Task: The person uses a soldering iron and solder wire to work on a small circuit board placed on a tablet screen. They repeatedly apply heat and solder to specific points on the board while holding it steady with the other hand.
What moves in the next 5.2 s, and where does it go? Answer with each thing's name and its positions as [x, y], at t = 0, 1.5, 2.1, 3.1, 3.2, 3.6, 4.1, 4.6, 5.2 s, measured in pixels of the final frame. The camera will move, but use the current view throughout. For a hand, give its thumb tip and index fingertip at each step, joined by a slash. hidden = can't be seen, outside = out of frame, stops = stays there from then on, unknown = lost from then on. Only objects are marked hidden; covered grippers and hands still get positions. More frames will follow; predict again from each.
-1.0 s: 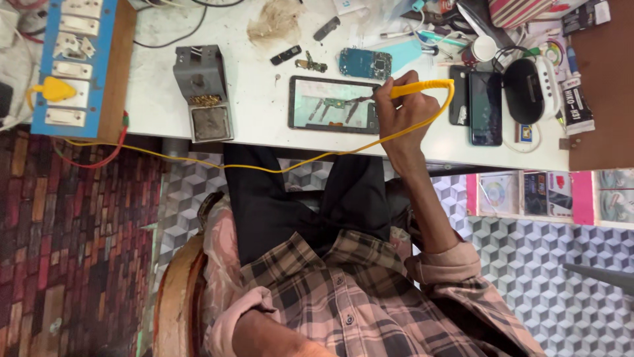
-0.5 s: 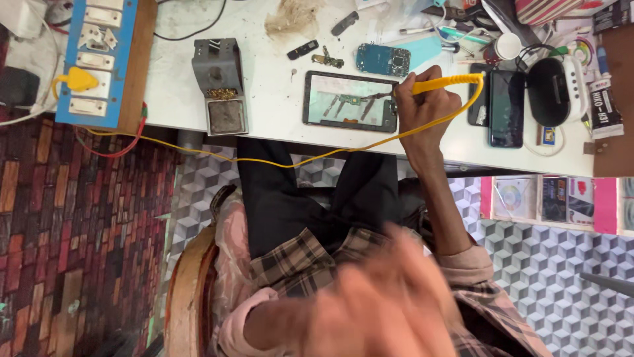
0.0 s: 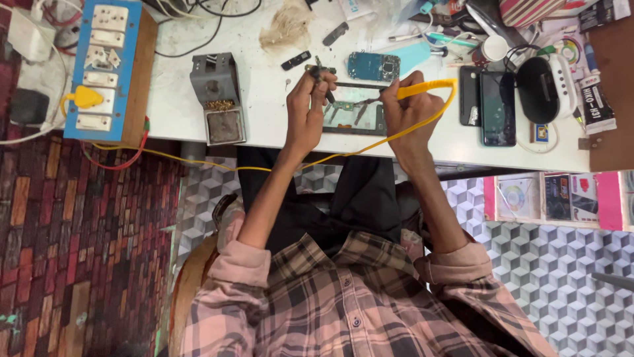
yellow soldering iron: [408, 91] [385, 97] [428, 105] [432, 104] stops
left hand: [324, 79]/[332, 78] [320, 91]/[329, 88] [320, 87]/[327, 86] [318, 89]/[326, 89] [318, 88]/[326, 86] stops
right hand: [391, 80]/[398, 95] [371, 82]/[383, 104] [419, 103]/[425, 93] [434, 94]/[429, 98] [432, 96]/[427, 103] stops

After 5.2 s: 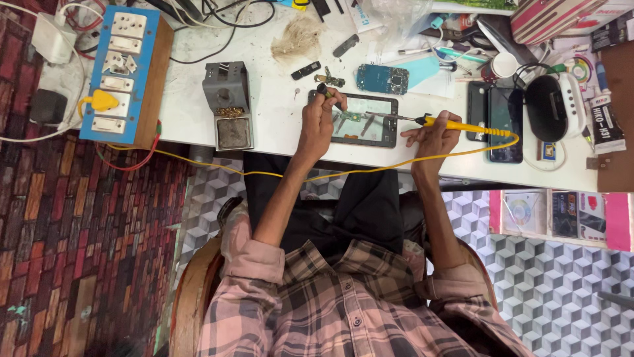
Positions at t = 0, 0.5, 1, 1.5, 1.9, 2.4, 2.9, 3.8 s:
right hand: [448, 113]/[437, 118] [444, 114]/[434, 117] [442, 112]/[435, 116] [443, 115]/[438, 118] [442, 115]/[436, 116] [439, 113]/[434, 118] [437, 106]/[433, 110] [462, 118]/[445, 112]

